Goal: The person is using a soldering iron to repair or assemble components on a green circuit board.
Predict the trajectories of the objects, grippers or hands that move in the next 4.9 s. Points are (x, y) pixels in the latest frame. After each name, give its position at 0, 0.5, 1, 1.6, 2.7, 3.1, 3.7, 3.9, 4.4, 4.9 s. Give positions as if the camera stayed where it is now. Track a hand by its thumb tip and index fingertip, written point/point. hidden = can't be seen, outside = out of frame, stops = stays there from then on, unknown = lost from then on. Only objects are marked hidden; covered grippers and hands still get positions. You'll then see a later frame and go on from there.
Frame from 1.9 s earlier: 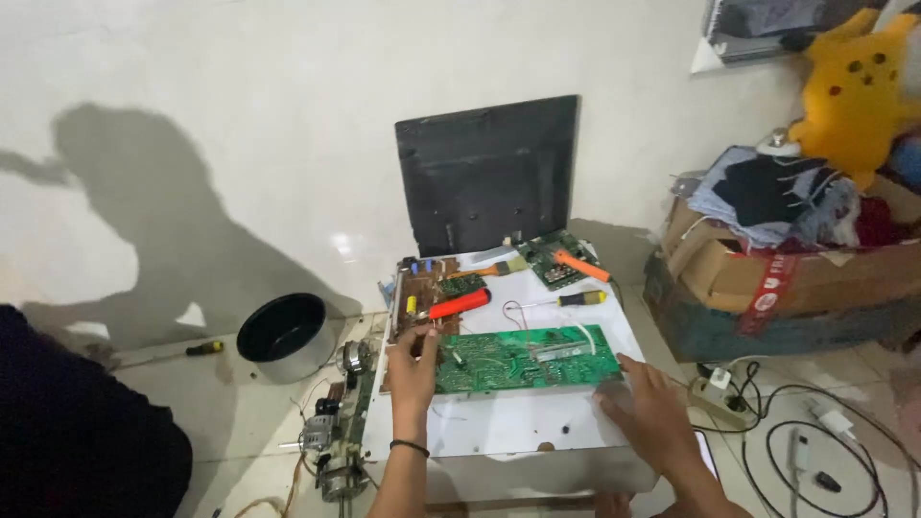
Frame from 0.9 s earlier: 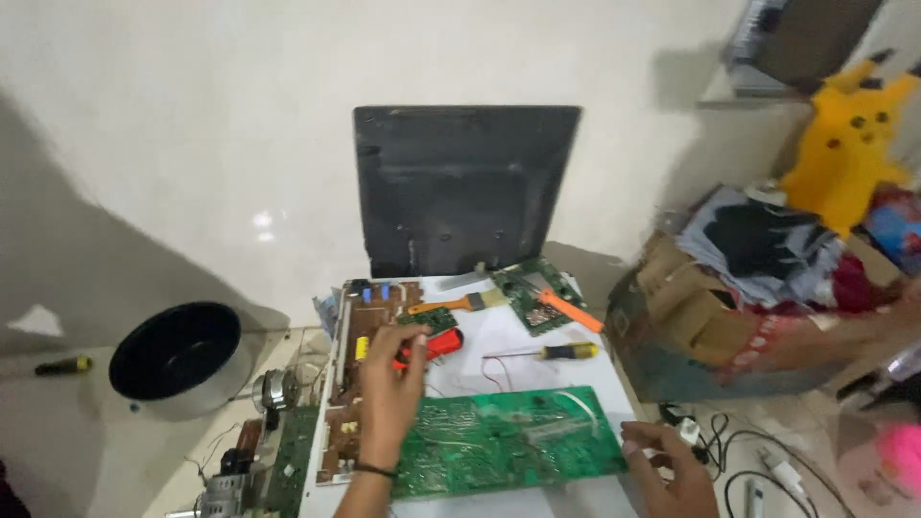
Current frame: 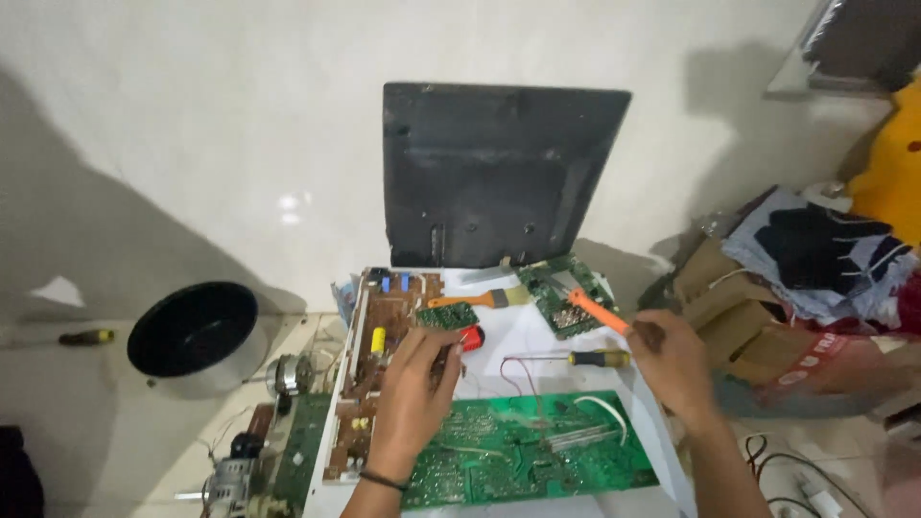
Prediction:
orange soldering iron: (581, 299) (577, 300) (586, 296) (696, 255) (628, 383) (674, 431) (731, 373) (691, 409) (664, 457) (660, 485)
small wire bundle with white connector: hidden hidden (451, 389) (458, 404) (458, 433) (458, 433) (458, 433) (458, 433) (458, 433) hidden
thin piece of solder wire: hidden hidden outside outside outside outside outside outside (349, 515) (511, 405)
left hand: (456, 351)/(463, 338) (454, 355)/(459, 336) (463, 380)/(466, 376) (479, 407)/(485, 403) (681, 460)/(703, 485) outside outside outside/(370, 517) (341, 515)/(337, 517) (503, 400)/(501, 391)
right hand: (632, 331)/(634, 321) (620, 333)/(609, 319) (617, 324)/(614, 315) (704, 306)/(704, 290) (738, 498)/(729, 491) (742, 457)/(709, 488) (774, 412)/(736, 443) (744, 448)/(719, 451) (700, 471)/(674, 465) (670, 486)/(671, 503)

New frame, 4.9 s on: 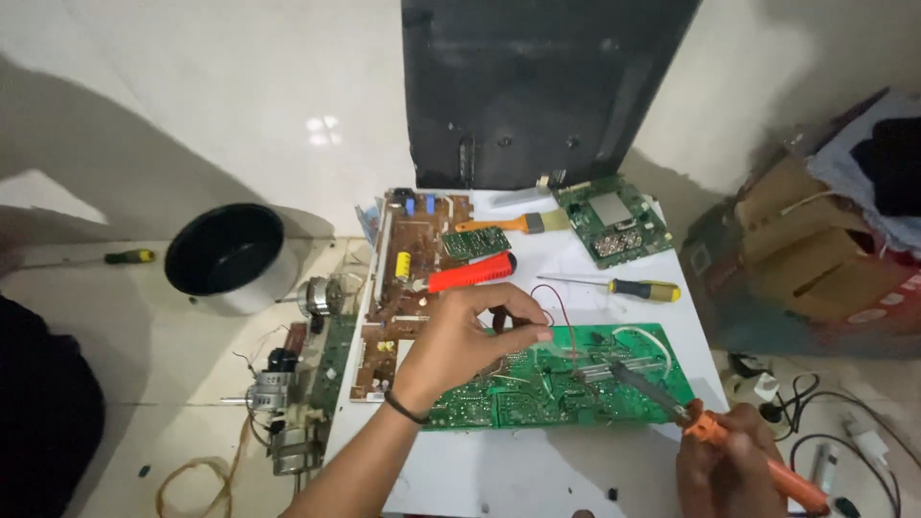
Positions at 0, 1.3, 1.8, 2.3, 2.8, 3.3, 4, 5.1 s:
orange soldering iron: (708, 429) (700, 444) (706, 431) (684, 428) stops
left hand: (545, 338)/(543, 328) (552, 355)/(554, 355) (548, 354)/(556, 356) (549, 357)/(558, 358) (553, 363)/(560, 361) (548, 355)/(558, 361) (553, 361)/(560, 364) (552, 363)/(560, 366)
right hand: (727, 435)/(725, 451) (723, 420)/(715, 440) (733, 399)/(715, 416) (708, 401)/(698, 412) (698, 400)/(689, 411) (699, 402)/(689, 410) (698, 395)/(693, 413) (700, 403)/(693, 410)

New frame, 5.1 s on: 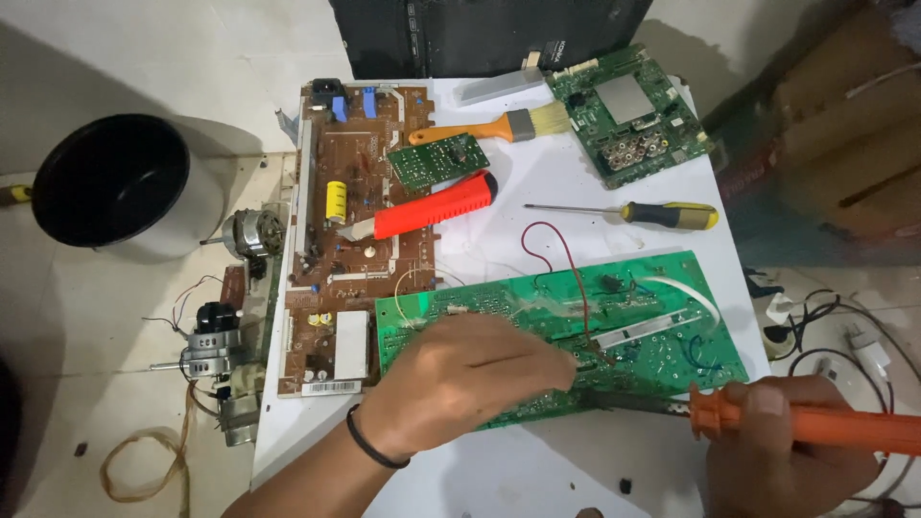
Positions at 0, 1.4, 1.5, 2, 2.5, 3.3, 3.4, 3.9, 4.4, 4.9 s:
orange soldering iron: (718, 414) (722, 412) (722, 412) (722, 410) (729, 410) (732, 411) (733, 411) (740, 401) (758, 399) (759, 400)
thin piece of solder wire: hidden hidden hidden hidden hidden hidden hidden hidden (388, 410) (380, 432)
left hand: (557, 373)/(569, 378) (557, 387)/(573, 384) (558, 386)/(571, 387) (560, 386)/(569, 387) (560, 383)/(571, 384) (554, 385)/(573, 384) (554, 383)/(572, 384) (546, 370)/(551, 367) (372, 439)/(362, 436) (310, 460)/(320, 416)
right hand: (754, 390)/(738, 392) (760, 389)/(747, 394) (760, 390)/(746, 395) (760, 392)/(747, 392) (770, 388)/(754, 392) (773, 388)/(758, 394) (774, 389)/(760, 397) (788, 384)/(772, 395) (798, 381)/(774, 391) (795, 378)/(775, 392)

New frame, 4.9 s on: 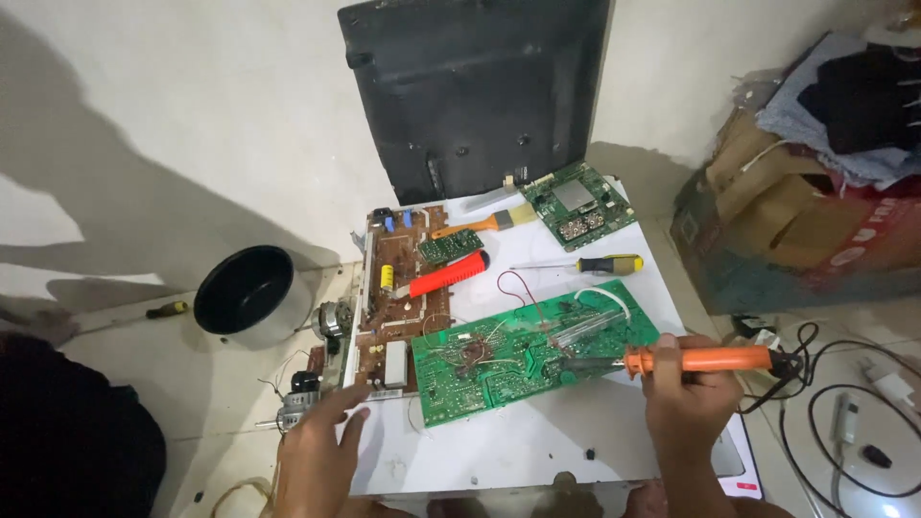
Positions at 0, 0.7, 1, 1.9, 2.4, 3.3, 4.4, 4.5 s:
small wire bundle with white connector: (473, 353) (473, 341) (469, 342) (504, 361) (448, 358) (508, 360) stops
left hand: (367, 415)/(373, 392) (473, 357)/(462, 337) (474, 349)/(472, 333) (493, 373)/(503, 358) (437, 375)/(441, 355) (492, 372)/(499, 360) stops

